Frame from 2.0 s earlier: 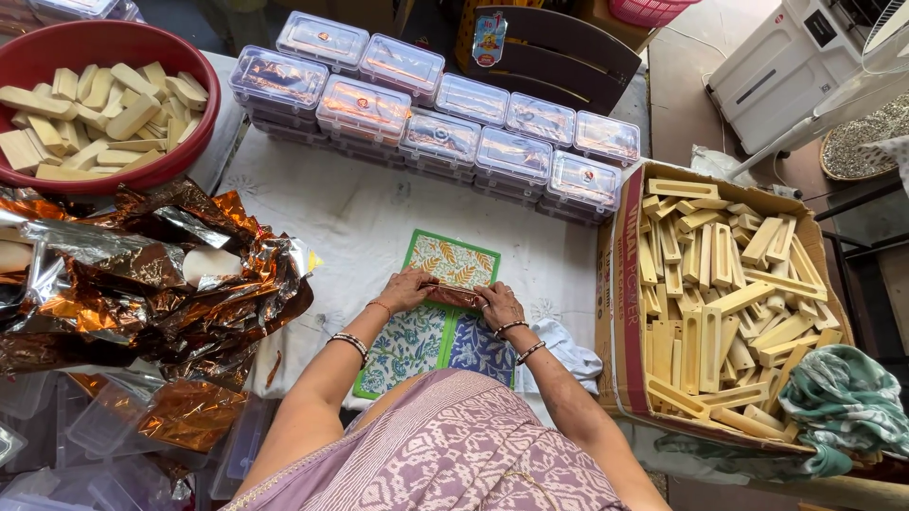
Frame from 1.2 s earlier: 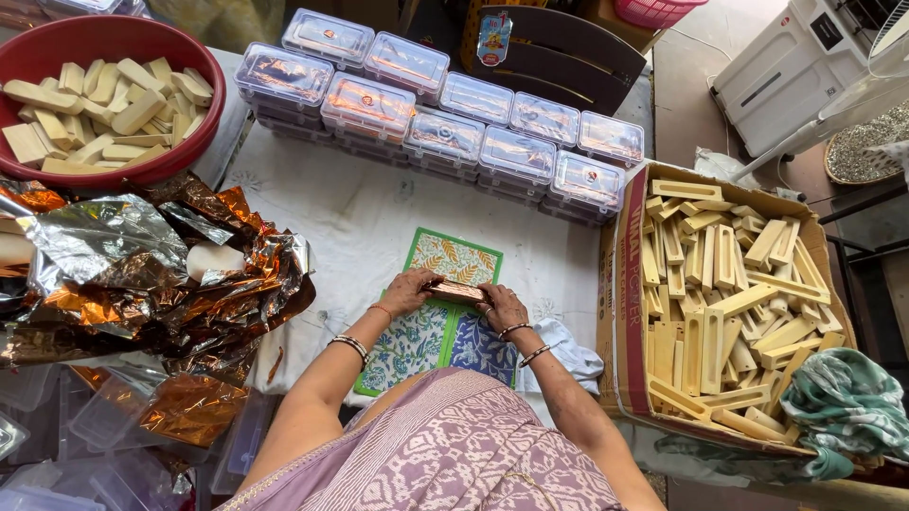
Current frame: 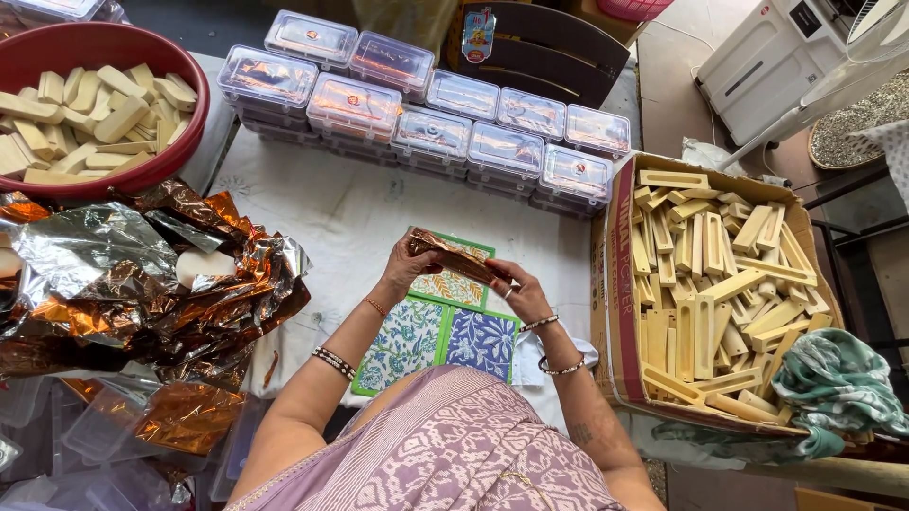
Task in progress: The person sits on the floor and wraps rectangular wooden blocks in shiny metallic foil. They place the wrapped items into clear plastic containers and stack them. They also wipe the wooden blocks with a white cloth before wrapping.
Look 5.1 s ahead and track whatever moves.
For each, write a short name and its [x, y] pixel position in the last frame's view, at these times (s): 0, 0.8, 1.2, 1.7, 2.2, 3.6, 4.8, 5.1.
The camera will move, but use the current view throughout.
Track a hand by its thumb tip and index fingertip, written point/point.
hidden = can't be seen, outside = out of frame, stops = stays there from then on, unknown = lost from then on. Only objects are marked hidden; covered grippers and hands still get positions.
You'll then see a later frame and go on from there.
copper foil-wrapped block: [454, 257] [482, 258] [459, 270] [465, 275] [460, 284] [559, 255] [567, 260] [567, 260]
left hand: [441, 252]/[434, 241] [426, 250]/[423, 234] [469, 277]/[472, 263] [411, 243]/[407, 232] [459, 284]/[458, 277] [413, 311]/[416, 301] stops
right hand: [493, 279]/[488, 260] [517, 282]/[512, 270] [494, 292]/[486, 281] [502, 294]/[493, 288] [498, 299]/[487, 295] [569, 274]/[553, 272] [576, 289]/[559, 297] [617, 256]/[608, 252]

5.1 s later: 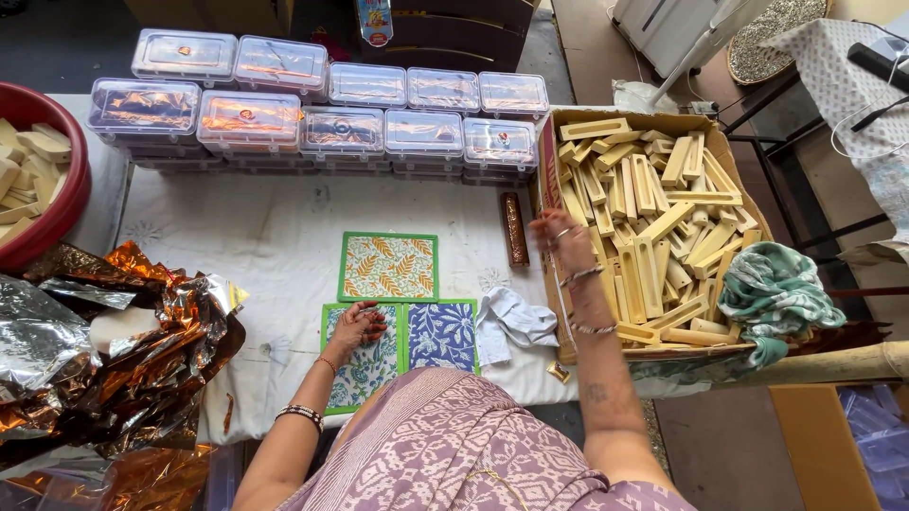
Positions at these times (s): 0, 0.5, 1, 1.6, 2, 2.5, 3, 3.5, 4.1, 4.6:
slotted wooden block: hidden hidden hidden hidden hidden hidden hidden [592, 207] [406, 271] [386, 307]
slotted wooden block: hidden hidden hidden hidden hidden hidden hidden [585, 213] [403, 280] [388, 315]
left hand: [374, 313]/[377, 302] [378, 311]/[381, 299] [381, 308]/[382, 299] [379, 309]/[380, 299] [377, 308]/[380, 300] [375, 307]/[378, 300] [371, 307]/[376, 298] [370, 303]/[375, 298] [357, 302]/[345, 283] [368, 322]/[365, 299]
right hand: [551, 215]/[542, 213] [572, 186]/[575, 174] [574, 168]/[575, 164] [565, 193]/[577, 176] [577, 176]/[578, 170] [571, 203]/[593, 217] [572, 214]/[586, 218] [603, 226]/[610, 224] [429, 288]/[427, 270] [441, 299]/[442, 273]

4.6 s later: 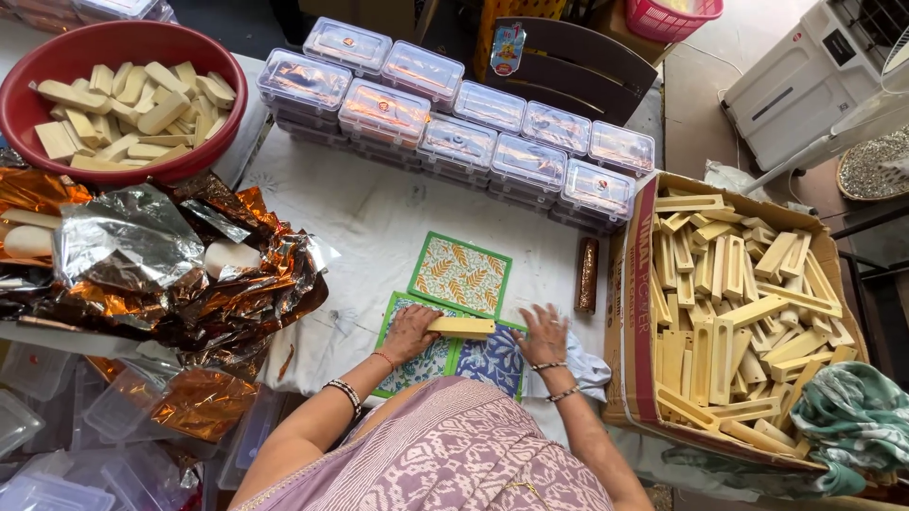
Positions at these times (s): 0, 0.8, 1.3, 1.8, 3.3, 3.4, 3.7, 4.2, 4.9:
slotted wooden block: [460, 325] [454, 323] [447, 322] [453, 324] [448, 322] [449, 320] [466, 307] [431, 296] [410, 283]
slotted wooden block: [460, 334] [452, 329] [444, 328] [451, 331] [423, 325] stops
white cloth: [582, 369] [491, 325] [477, 324] [485, 309] [472, 313] [496, 321] [472, 327] [453, 336] [525, 351]
left hand: [440, 335]/[443, 312] [438, 336]/[441, 319] [436, 334]/[438, 318] [437, 338]/[439, 319] [445, 314]/[436, 332] [437, 310]/[428, 323] [444, 309]/[445, 321] [449, 312]/[446, 287] [419, 290]/[407, 275]
right hand: [512, 333]/[521, 309] [500, 317]/[500, 297] [477, 334]/[471, 308] [481, 318]/[486, 293] [463, 315]/[474, 305] [490, 314]/[500, 310] [493, 311]/[474, 314] [437, 330]/[449, 318] [508, 351]/[538, 343]

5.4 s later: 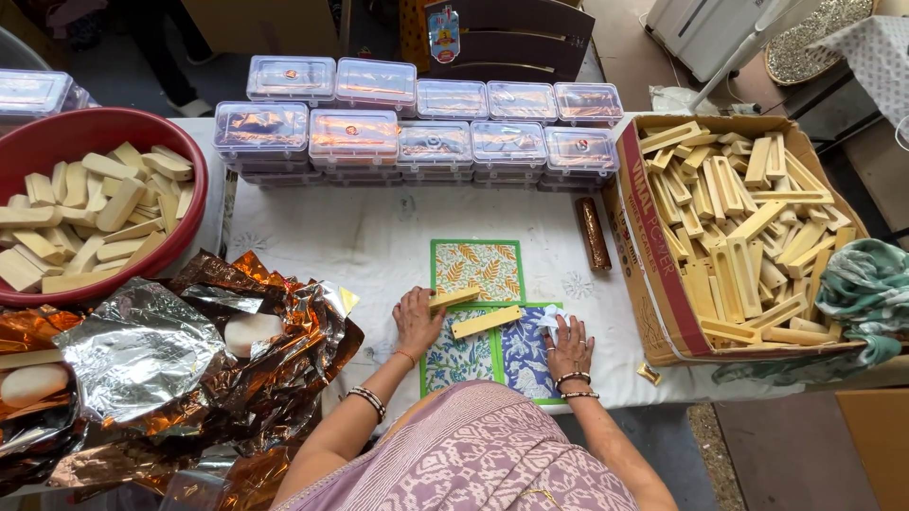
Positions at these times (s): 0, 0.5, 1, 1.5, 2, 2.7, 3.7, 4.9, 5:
slotted wooden block: [487, 321] [487, 321] [476, 328] [482, 324] [488, 321] [504, 280] [486, 287] [525, 296] [523, 280]
white cloth: [551, 322] [549, 325] [683, 250] [465, 308] [509, 318] [526, 277] [504, 311] [550, 269] [552, 280]
left hand: [443, 313]/[434, 299] [459, 343]/[459, 321] [446, 349]/[445, 329] [472, 327]/[458, 316] [473, 316]/[467, 311] [470, 287]/[475, 271] [466, 281]/[459, 266] [482, 309]/[495, 305] [480, 299]/[492, 292]
right hand: [546, 337]/[560, 314] [554, 338]/[558, 317] [655, 238]/[698, 221] [475, 328]/[466, 301] [514, 334]/[510, 313] [524, 290]/[531, 268] [489, 325]/[490, 315] [555, 272]/[551, 283] [570, 269]/[554, 276]

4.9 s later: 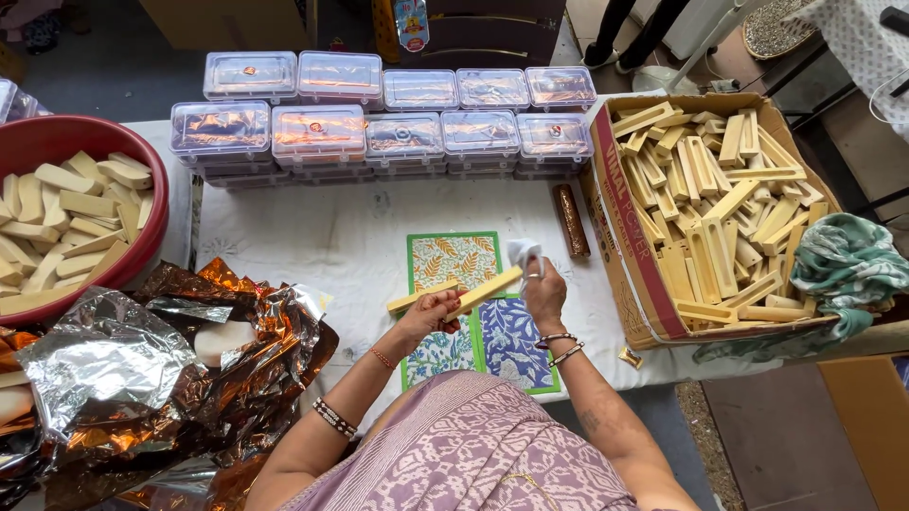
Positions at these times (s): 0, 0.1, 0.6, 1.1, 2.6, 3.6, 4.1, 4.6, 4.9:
slotted wooden block: [422, 295] [422, 295] [422, 295] [422, 295] [422, 295] [422, 295] [422, 295] [421, 294] [465, 286]
slotted wooden block: [484, 290] [480, 273] [494, 281] [460, 304] [443, 286] [466, 299] [448, 275] [426, 289] [474, 283]
white cloth: [524, 257] [527, 268] [511, 277] [484, 310] [454, 286] [559, 293] stops
silver and copper foil sheet: [102, 358] [102, 358] [102, 358] [102, 358] [102, 358] [102, 358] [258, 250] [283, 259] [278, 251]
left hand: [457, 301]/[471, 296] [454, 291]/[466, 283] [469, 309]/[477, 296] [467, 302]/[465, 289] [451, 276]/[450, 282] [380, 237]/[344, 206] [308, 277]/[286, 288] [310, 293]/[307, 291] [331, 253]/[328, 259]
right hand: [530, 260]/[527, 271] [543, 256]/[529, 264] [489, 284]/[488, 279] [472, 334]/[473, 313] [456, 315]/[462, 286] [486, 316]/[480, 297] [471, 286]/[463, 279] [452, 300]/[438, 291] [492, 303]/[490, 292]

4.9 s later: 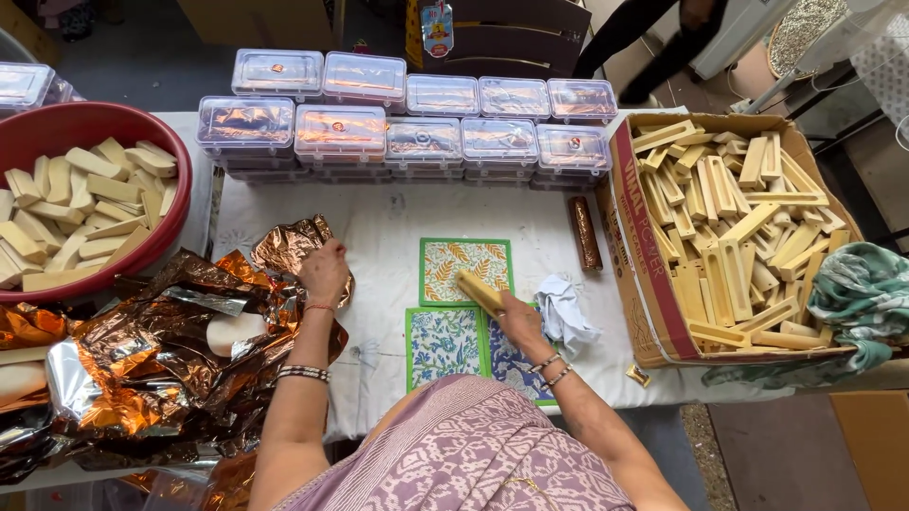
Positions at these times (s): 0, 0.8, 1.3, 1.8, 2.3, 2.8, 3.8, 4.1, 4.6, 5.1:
slotted wooden block: [477, 294] [523, 298] [530, 299] [528, 300] [546, 301] [572, 301] [574, 297] [573, 299] stops
slotted wooden block: [483, 290] [538, 298] [543, 298] [540, 297] [542, 299] stops
silver and copper foil sheet: [294, 247] [332, 241] [450, 285] [438, 282] [449, 281] [457, 283] [500, 248] [482, 257] [476, 260] [475, 256]
left hand: [343, 251]/[340, 256] [366, 268]/[361, 261] [458, 333]/[458, 309] [450, 330]/[452, 306] [454, 327]/[452, 303] [455, 319]/[453, 303] [448, 270]/[451, 265] [443, 285]/[425, 274] [481, 308]/[473, 286] [473, 295]/[475, 297]
right hand: [500, 311]/[499, 299] [529, 314]/[533, 306] [533, 315]/[535, 309] [530, 313]/[533, 309] [533, 313]/[534, 309] [542, 315]/[537, 305] stops

